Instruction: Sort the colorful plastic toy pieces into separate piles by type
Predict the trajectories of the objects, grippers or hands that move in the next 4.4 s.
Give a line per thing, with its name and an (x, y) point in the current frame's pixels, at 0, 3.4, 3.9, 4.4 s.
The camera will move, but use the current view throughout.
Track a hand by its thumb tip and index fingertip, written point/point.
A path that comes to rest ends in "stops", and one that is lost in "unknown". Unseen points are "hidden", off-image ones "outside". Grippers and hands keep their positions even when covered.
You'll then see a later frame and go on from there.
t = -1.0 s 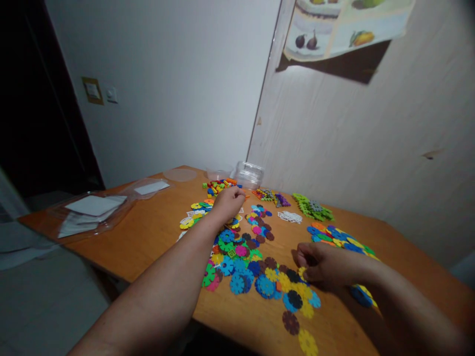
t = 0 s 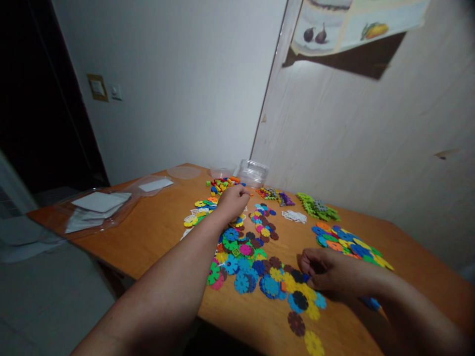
small yellow flower disc: (275, 274) (275, 274) (275, 274) (276, 260)
left hand: (246, 196)/(249, 198) (218, 179)/(218, 179) unknown
right hand: (317, 287)/(312, 279) (266, 239)/(267, 232) (254, 199)/(259, 195) (284, 266)/(287, 259)

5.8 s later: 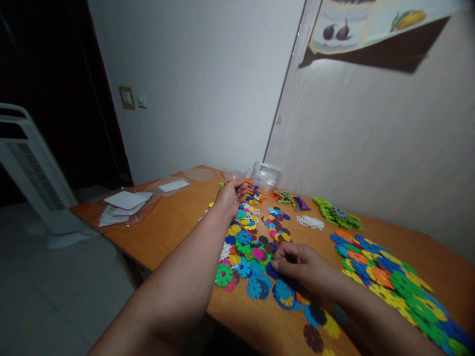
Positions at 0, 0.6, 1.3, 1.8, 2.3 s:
small dark blue flower disc: (272, 269) (285, 238) (295, 241) hidden hidden
right hand: (273, 265)/(282, 269) (291, 236)/(295, 242) (274, 266)/(281, 270) (290, 252)/(291, 252) (289, 249)/(299, 253)

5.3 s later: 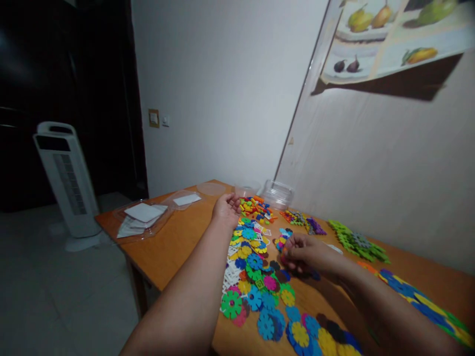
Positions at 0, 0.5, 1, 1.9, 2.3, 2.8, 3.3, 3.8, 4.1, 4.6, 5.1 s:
small light blue flower disc: outside outside outside outside outside (360, 328) (317, 280) stops
small black flower disc: hidden hidden hidden (334, 327) (334, 327) (334, 327) (334, 327) (331, 323) (325, 292) hidden hidden
small brown flower disc: hidden hidden hidden (327, 322) (327, 322) (327, 322) (327, 322) (327, 322) (327, 322) (321, 306) (323, 288)
right hand: (284, 258)/(290, 255) (259, 213)/(265, 216) (221, 259)/(216, 284) outside outside (358, 323)/(373, 333) (336, 290)/(343, 290) (334, 332)/(342, 326) (328, 291)/(334, 295) (317, 295)/(325, 297) (316, 277)/(323, 279)

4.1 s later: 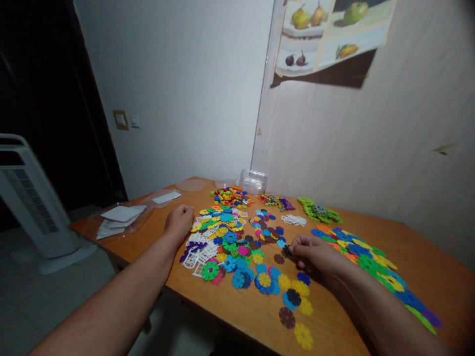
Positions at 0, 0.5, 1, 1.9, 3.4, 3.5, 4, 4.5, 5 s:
small dark blue flower disc: (304, 279) (304, 279) (304, 279) hidden (301, 275) (301, 275) (280, 242) hidden hidden
small brown flower disc: (279, 259) (279, 258) (278, 244) hidden hidden hidden hidden hidden hidden
small yellow flower disc: (284, 283) (284, 283) (284, 283) (284, 283) (284, 283) (284, 283) (284, 283) (279, 265) hidden
right hand: (290, 250)/(295, 253) (282, 255)/(289, 256) (281, 242)/(287, 242) (302, 277)/(303, 272) (309, 284)/(308, 274) (306, 281)/(308, 272) (283, 251)/(289, 249) (278, 265)/(288, 264) (274, 272)/(279, 267)

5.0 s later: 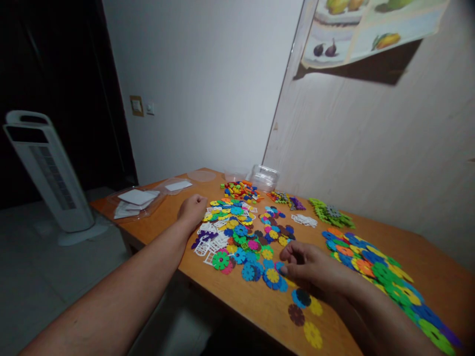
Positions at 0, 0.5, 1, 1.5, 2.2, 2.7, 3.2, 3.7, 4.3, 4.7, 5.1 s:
small yellow flower disc: (272, 275) (272, 275) (272, 275) (272, 275) (272, 275) (272, 275) (272, 275) (272, 275) (276, 257) hidden hidden
small yellow flower disc: (304, 284) (304, 284) (304, 284) (304, 284) (302, 282) (284, 243) hidden hidden hidden hidden hidden
small blue flower disc: (280, 267) (285, 239) hidden hidden hidden hidden hidden hidden hidden hidden hidden
right hand: (283, 269)/(288, 265) (288, 243)/(294, 246) (281, 262)/(287, 259) (290, 239)/(297, 237) (312, 292)/(310, 278) (294, 241)/(300, 238) (295, 285)/(297, 274) (288, 242)/(293, 243) (275, 254)/(285, 257) (300, 281)/(305, 275) (304, 288)/(310, 282)

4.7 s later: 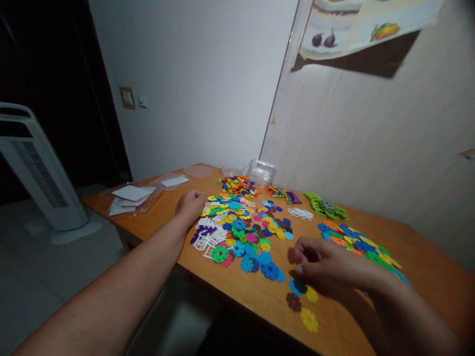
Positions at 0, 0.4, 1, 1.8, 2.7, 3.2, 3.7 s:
yellow flower disc: (312, 294) (312, 294) (312, 294) (312, 294) (302, 280) hidden hidden
small light blue flower disc: (281, 276) (281, 276) (284, 263) hidden hidden hidden hidden
right hand: (297, 270)/(302, 265) (301, 278)/(307, 271) (291, 264)/(296, 258) (293, 255)/(298, 251) (308, 283)/(311, 275) (288, 252)/(296, 253) unknown

